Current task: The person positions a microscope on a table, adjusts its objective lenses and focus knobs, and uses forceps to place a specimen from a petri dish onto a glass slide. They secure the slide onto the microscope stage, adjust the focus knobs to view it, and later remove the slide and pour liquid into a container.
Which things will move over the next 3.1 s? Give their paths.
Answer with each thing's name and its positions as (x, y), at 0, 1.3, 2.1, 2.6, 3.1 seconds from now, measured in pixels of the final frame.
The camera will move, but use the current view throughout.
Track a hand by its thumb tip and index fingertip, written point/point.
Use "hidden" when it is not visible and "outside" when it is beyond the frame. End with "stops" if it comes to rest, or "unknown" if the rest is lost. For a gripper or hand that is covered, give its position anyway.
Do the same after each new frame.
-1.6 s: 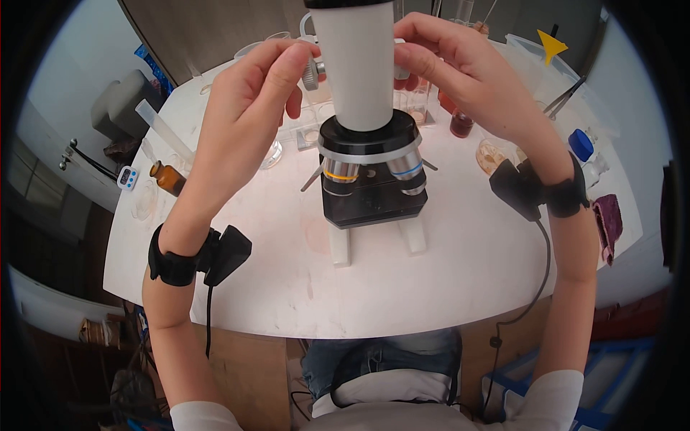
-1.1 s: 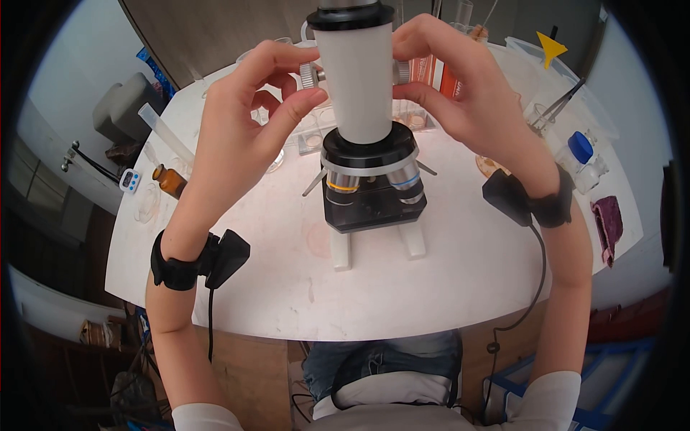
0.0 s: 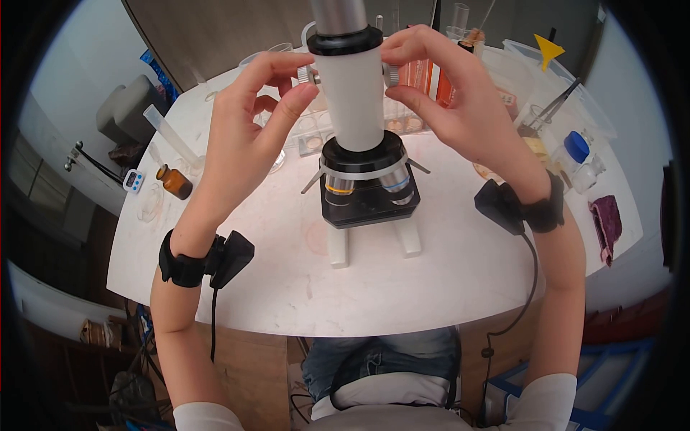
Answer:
left hand: (311, 84)/(316, 67) (309, 105)/(312, 76) (312, 86)/(311, 60) (307, 69)/(319, 76) (309, 70)/(320, 75)
right hand: (390, 89)/(388, 58) (388, 86)/(385, 55) (388, 70)/(380, 61) (412, 170)/(404, 69) (416, 183)/(401, 70)

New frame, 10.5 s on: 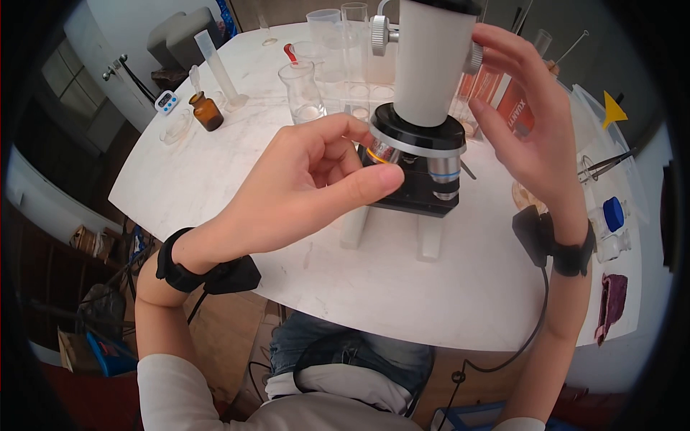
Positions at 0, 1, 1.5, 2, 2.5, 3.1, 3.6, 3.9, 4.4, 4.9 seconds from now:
left hand: (392, 168)/(373, 165) (400, 177)/(378, 157) (391, 159)/(390, 137) (398, 186)/(383, 137) (391, 168)/(389, 158) (391, 154)/(401, 146) (410, 172)/(378, 157) (398, 165)/(370, 157) (395, 171)/(368, 154) (399, 168)/(376, 154)

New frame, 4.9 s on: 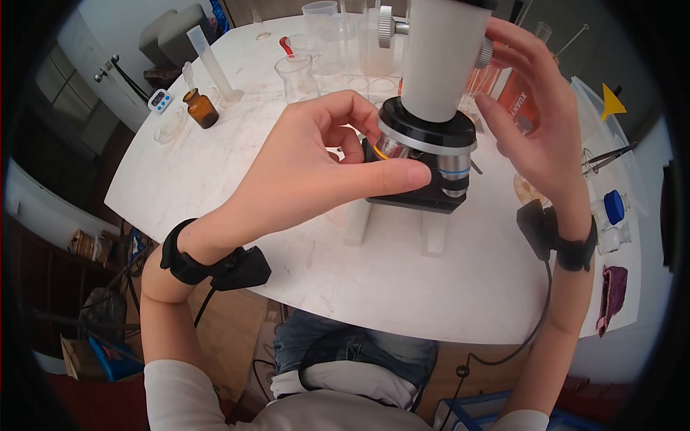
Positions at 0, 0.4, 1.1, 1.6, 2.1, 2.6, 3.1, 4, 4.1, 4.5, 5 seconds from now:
silver objective lens with yellow band: (387, 151) (387, 149) (386, 151) (385, 145) (392, 144) (397, 152) (390, 175) (379, 197) (379, 199) (377, 202) (376, 157)
left hand: (411, 166)/(384, 151) (414, 171)/(392, 147) (412, 174)/(396, 137) (410, 158)/(394, 146) (407, 170)/(393, 156) (400, 165)/(408, 163) (392, 206)/(398, 160) (378, 219)/(384, 184) (379, 219)/(385, 184) (369, 229)/(379, 190) (386, 186)/(388, 146)

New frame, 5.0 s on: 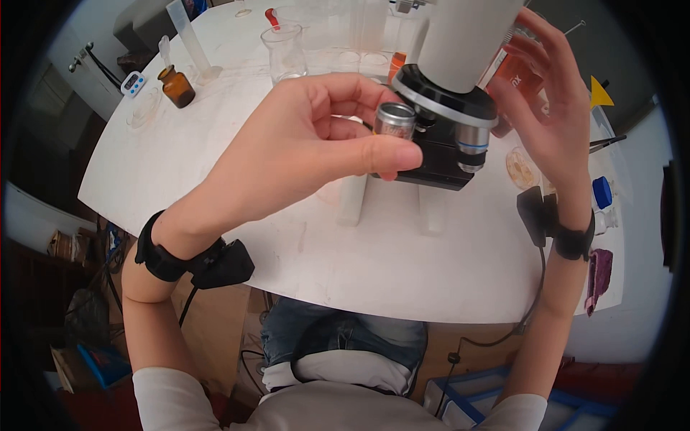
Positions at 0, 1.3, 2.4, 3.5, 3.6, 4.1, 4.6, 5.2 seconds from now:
white and black microscope: (445, 98) (466, 87) (462, 95) (422, 68) (410, 63) (404, 59) stops
silver objective lens with yellow band: (395, 127) (409, 116) (421, 120) (373, 77) (362, 71) (351, 68) stops
left hand: (411, 159)/(404, 117) (414, 133)/(425, 143) (428, 134)/(426, 128) (386, 95)/(373, 73) (376, 91)/(359, 64) (361, 83)/(348, 64) (349, 74)/(366, 55) (354, 81)/(360, 69)
right hand: (502, 79)/(512, 15) (510, 76)/(517, 15) (505, 77)/(517, 17) (504, 66)/(510, 20) (493, 65)/(499, 6) (483, 56)/(502, 2) (484, 62)/outside (483, 65)/outside

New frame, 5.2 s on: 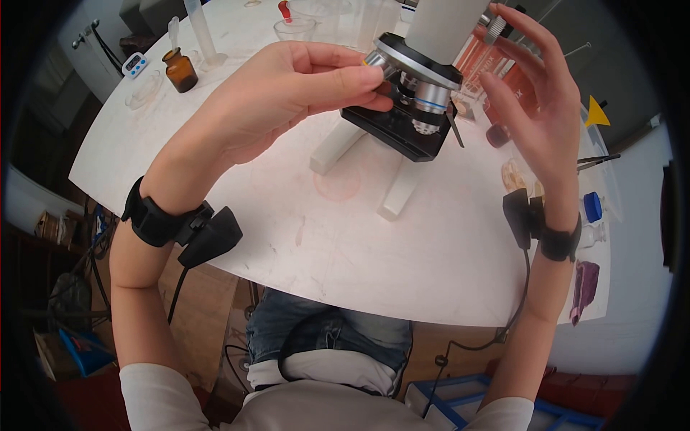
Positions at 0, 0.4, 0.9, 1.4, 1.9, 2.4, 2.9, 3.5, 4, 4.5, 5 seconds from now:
left hand: (376, 79)/(378, 68) (372, 59)/(379, 67) (385, 81)/(377, 65) (374, 53)/(389, 68) (389, 77)/(380, 67) (385, 71)/(387, 65) (376, 53)/(388, 67) (372, 46)/(391, 70) (399, 71)/(393, 75) (393, 82)/(384, 72) (395, 70)/(384, 72)

